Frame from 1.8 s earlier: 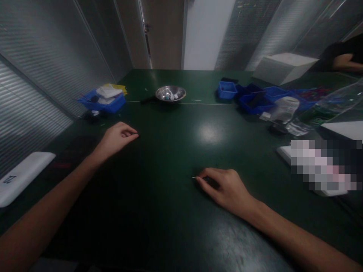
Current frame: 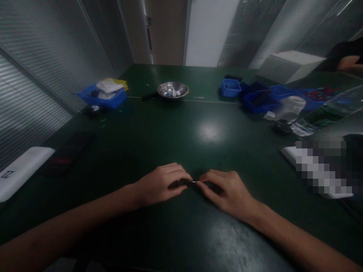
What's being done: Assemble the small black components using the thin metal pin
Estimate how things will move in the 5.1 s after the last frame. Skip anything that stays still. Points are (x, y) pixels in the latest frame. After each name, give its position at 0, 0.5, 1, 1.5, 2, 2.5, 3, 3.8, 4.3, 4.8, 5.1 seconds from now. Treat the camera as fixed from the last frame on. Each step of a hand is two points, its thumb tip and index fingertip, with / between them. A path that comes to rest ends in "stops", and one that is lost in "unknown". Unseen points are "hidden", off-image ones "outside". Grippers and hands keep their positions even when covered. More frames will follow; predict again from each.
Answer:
small black component: (187, 183) (182, 176) (120, 125) (116, 125) (116, 125) (117, 124) (118, 124) (168, 150) (187, 182) (185, 181) (183, 181)
left hand: (186, 189)/(195, 183) (174, 177)/(185, 174) (119, 128)/(120, 122) (110, 131)/(106, 131) (114, 123)/(109, 118) (118, 124)/(115, 120) (119, 125)/(115, 121) (164, 152)/(166, 148) (187, 187)/(193, 182) (186, 187)/(193, 178) (186, 188)/(193, 177)

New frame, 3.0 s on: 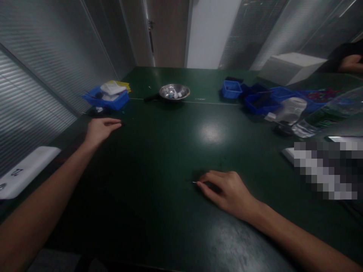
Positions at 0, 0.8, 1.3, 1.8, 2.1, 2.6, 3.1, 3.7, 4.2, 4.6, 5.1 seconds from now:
small black component: (121, 125) (170, 150) (188, 181) (186, 181) (185, 180) (175, 184) (129, 129) (122, 126) stops
left hand: (122, 126)/(119, 122) (166, 151)/(168, 148) (188, 186)/(194, 181) (187, 186)/(194, 178) (187, 187)/(194, 176) (170, 187)/(187, 179) (130, 133)/(132, 126) (116, 127)/(110, 127) (119, 124)/(118, 121) (121, 126)/(120, 122) (123, 127)/(123, 124)

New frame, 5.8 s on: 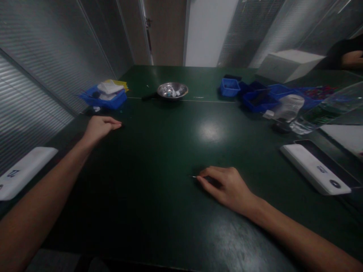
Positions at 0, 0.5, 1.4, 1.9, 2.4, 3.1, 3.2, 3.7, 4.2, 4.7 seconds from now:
small black component: (121, 125) (121, 125) (121, 126) (124, 117) (124, 117) (122, 122) stops

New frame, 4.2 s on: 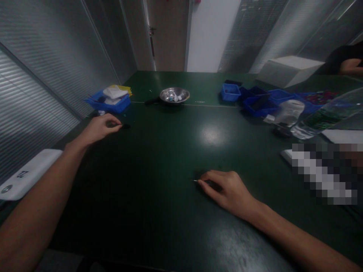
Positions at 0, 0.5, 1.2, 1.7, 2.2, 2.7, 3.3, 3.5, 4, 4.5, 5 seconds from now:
small black component: (126, 126) (126, 126) (158, 147) (187, 181) (187, 181) (188, 180) (188, 181) stops
left hand: (123, 127)/(120, 124) (123, 127)/(123, 124) (156, 151)/(158, 147) (186, 186)/(189, 182) (187, 187)/(189, 183) (187, 187)/(189, 183) (186, 187)/(189, 182) (188, 187)/(189, 182) (188, 187)/(189, 183) (188, 186)/(188, 185) (188, 187)/(191, 183)

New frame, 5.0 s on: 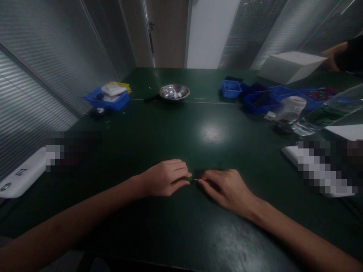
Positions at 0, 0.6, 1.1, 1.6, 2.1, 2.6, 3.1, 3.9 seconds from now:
small black component: (190, 180) (190, 179) (191, 180) (193, 183) (192, 184) (192, 187) (193, 186) (164, 144)
left hand: (189, 184)/(192, 180) (190, 185)/(192, 181) (190, 185)/(196, 181) (188, 185)/(201, 179) (189, 185)/(200, 180) (188, 189)/(196, 190) (194, 194)/(195, 192) (164, 146)/(167, 133)
right hand: (201, 183)/(202, 186) (199, 182)/(200, 185) (198, 181)/(200, 185) (199, 182)/(200, 186) (200, 183)/(199, 187) (199, 185)/(199, 188) (198, 185)/(199, 190) (203, 175)/(201, 178)

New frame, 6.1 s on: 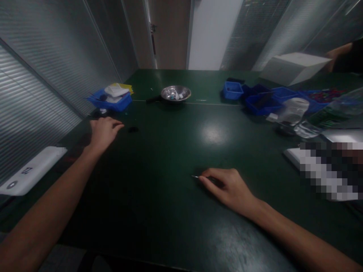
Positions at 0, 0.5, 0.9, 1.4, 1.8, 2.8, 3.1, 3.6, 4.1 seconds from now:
left hand: (124, 125)/(122, 125) (119, 125)/(120, 126) (129, 123)/(129, 122) (130, 126)/(130, 122) (130, 126)/(131, 123) (134, 129)/(134, 126) (134, 131)/(134, 127) (134, 129)/(134, 127) (137, 128)/(139, 127)

